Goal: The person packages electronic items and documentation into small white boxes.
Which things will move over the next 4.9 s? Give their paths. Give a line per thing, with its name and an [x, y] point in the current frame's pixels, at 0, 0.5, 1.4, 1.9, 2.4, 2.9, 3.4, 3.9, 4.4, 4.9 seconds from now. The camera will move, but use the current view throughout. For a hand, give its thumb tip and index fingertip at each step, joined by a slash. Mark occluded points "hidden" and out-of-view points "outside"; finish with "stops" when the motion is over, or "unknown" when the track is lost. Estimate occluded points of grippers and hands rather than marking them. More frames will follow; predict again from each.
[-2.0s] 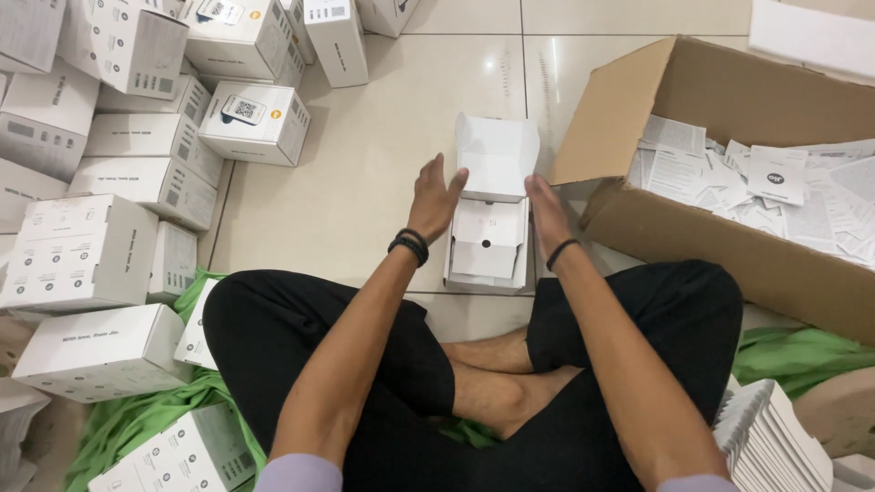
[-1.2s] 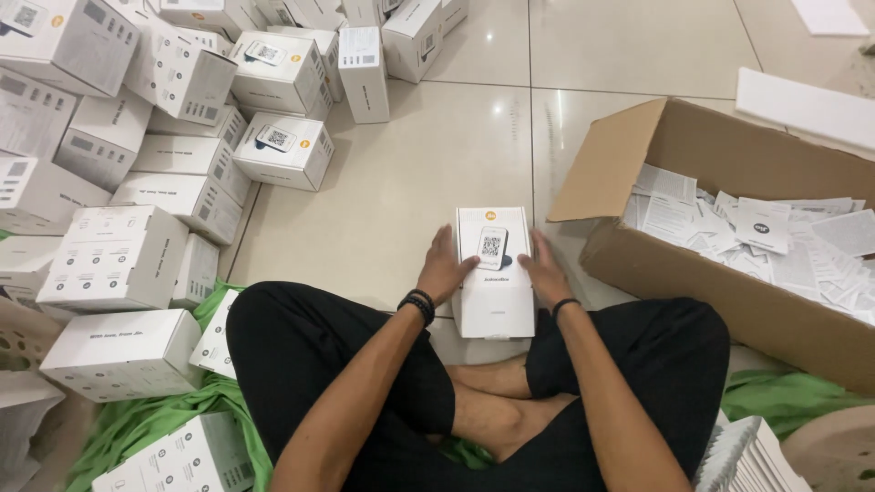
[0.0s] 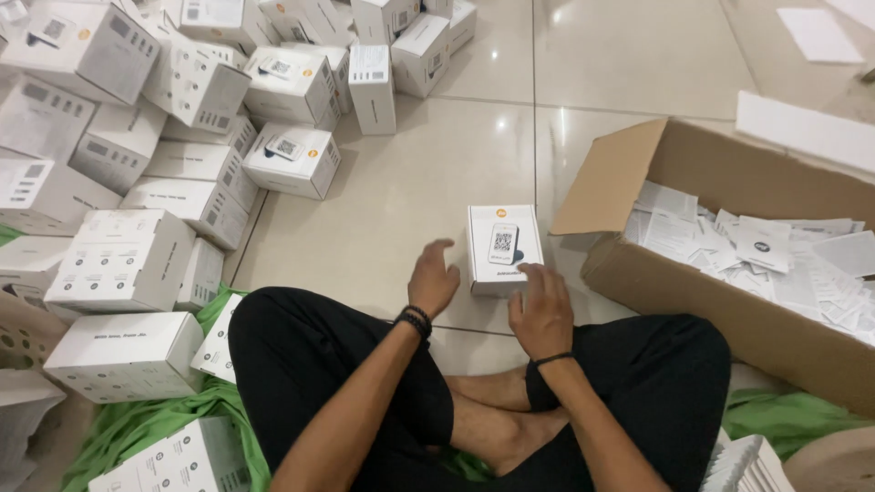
white product box: [503, 249] hidden hidden outside outside outside hidden hidden hidden hidden
white product box: [372, 89] [372, 89] [442, 171] [493, 175] [499, 225] [509, 257] [493, 257] [492, 266] [497, 258] [497, 258]
bunch of paper leaflets: hidden hidden hidden hidden hidden [509, 274] [486, 277] [487, 283] [505, 265] [519, 271]
left hand: [452, 271]/[449, 246] [389, 137]/[365, 120] [418, 200]/[409, 160] [430, 180]/[453, 176] [438, 199]/[444, 198] [473, 255]/[443, 228] [466, 255]/[454, 232] [464, 268]/[446, 239] [500, 268]/[498, 271] [480, 245]/[487, 268]
right hand: [512, 300]/[520, 273] [441, 228]/[467, 191] [492, 205]/[493, 196] [542, 209]/[538, 194] [537, 259]/[528, 263] [490, 214]/[498, 183] [489, 266]/[488, 241] [483, 300]/[481, 262] [508, 262]/[527, 227] [560, 268]/[561, 265]

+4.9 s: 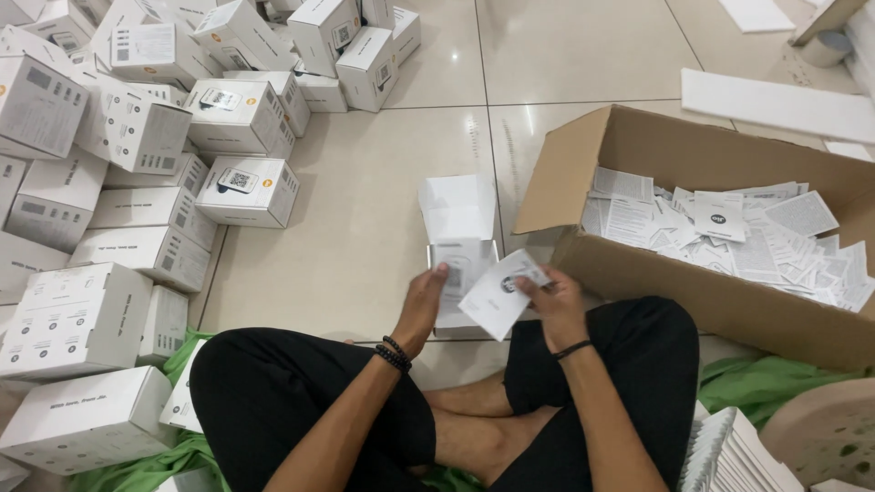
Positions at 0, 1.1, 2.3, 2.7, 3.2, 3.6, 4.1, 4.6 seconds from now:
white product box: [463, 280] [461, 285] [460, 284] [460, 284] [460, 284] [460, 284] [467, 290] [454, 301]
bunch of paper leaflets: [485, 287] [453, 298] [458, 290] [458, 290] hidden hidden hidden hidden
folded white cardboard tray insert: hidden hidden outside [596, 362] [446, 280] [451, 288] [455, 290] [420, 314]
left hand: [443, 266]/[455, 288] [429, 288]/[419, 278] [729, 447]/[737, 428] [588, 317]/[572, 268] [428, 296]/[419, 282] [405, 304]/[398, 291] [442, 319]/[423, 301] [181, 426]/[160, 411]
right hand: [523, 279]/[525, 275] [459, 291]/[460, 255] outside [643, 388]/[618, 357] [463, 266]/[450, 242] [470, 274]/[455, 257] [466, 278]/[456, 261] [239, 427]/[215, 411]

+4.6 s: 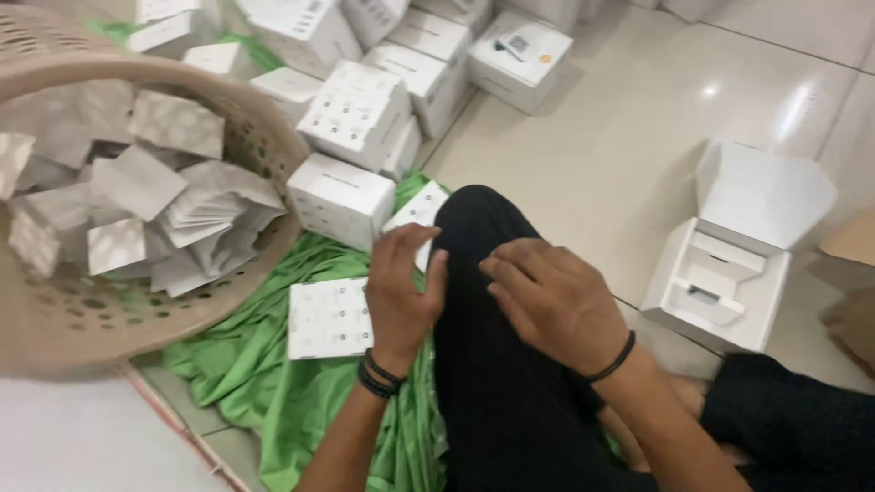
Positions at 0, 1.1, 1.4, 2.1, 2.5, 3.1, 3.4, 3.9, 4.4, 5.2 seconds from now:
white product box: [719, 284] [719, 284] [719, 284] [719, 284] [704, 284] [690, 275] [694, 277] [724, 282] [706, 260] [748, 264]
white cardboard cover insert: hidden [172, 218] [573, 260] [822, 284] [773, 290] [752, 279] [745, 288] [745, 288] hidden hidden
left hand: [440, 253]/[433, 231] [171, 215]/[156, 227] [454, 216]/[457, 209] [671, 249]/[678, 238] [665, 260]/[668, 243] [692, 240]/[670, 178] [701, 154]/[698, 167] [696, 205]/[691, 206] [660, 244]/[669, 217] [719, 209]/[704, 195]
right hand: [498, 286]/[491, 261] [383, 333]/[375, 310] [596, 276]/[656, 206] [762, 287]/[792, 263] [720, 303]/[758, 276] [707, 273]/[751, 253] [827, 206]/[768, 202] [853, 274]/[782, 243] [715, 283]/[735, 253] [843, 288]/[829, 252]

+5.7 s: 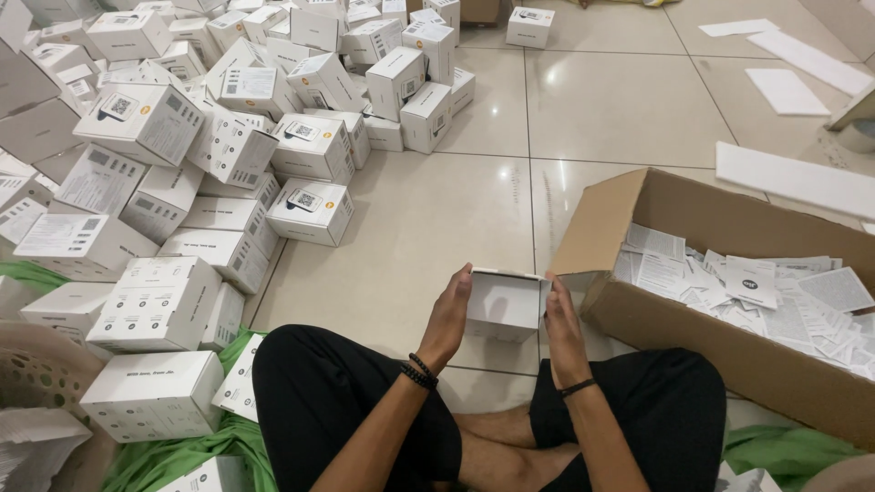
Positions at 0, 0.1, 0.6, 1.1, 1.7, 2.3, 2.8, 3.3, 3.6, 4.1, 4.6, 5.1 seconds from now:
white product box: [505, 302] [504, 304] [511, 297] [549, 39] [549, 39] [549, 39] [549, 39] [549, 39] [549, 39] [549, 39] hidden hidden
white product box: [310, 210] [310, 210] [310, 210] [321, 206] [409, 258] [454, 327] [459, 351] [459, 341] [480, 332] [514, 331] [491, 317] [496, 318]
left hand: [465, 278]/[466, 268] [465, 275]/[469, 283] [455, 300]/[462, 290] [337, 229]/[313, 202] [414, 299]/[401, 266] [454, 312]/[455, 282] [463, 321]/[465, 302] [462, 319]/[462, 292] [458, 301]/[449, 279] [456, 313]/[451, 304] [466, 324]/[448, 294] [480, 308]/[464, 277]
right hand: [555, 292]/[547, 274] [557, 294]/[540, 285] [532, 322]/[544, 292] [462, 310]/[479, 268] [477, 289]/[488, 278] [496, 326]/[501, 319] [494, 347]/[490, 331] [493, 343]/[489, 322] [512, 329]/[518, 324] [490, 317]/[491, 288] [597, 236]/[594, 230] [616, 291]/[617, 280]

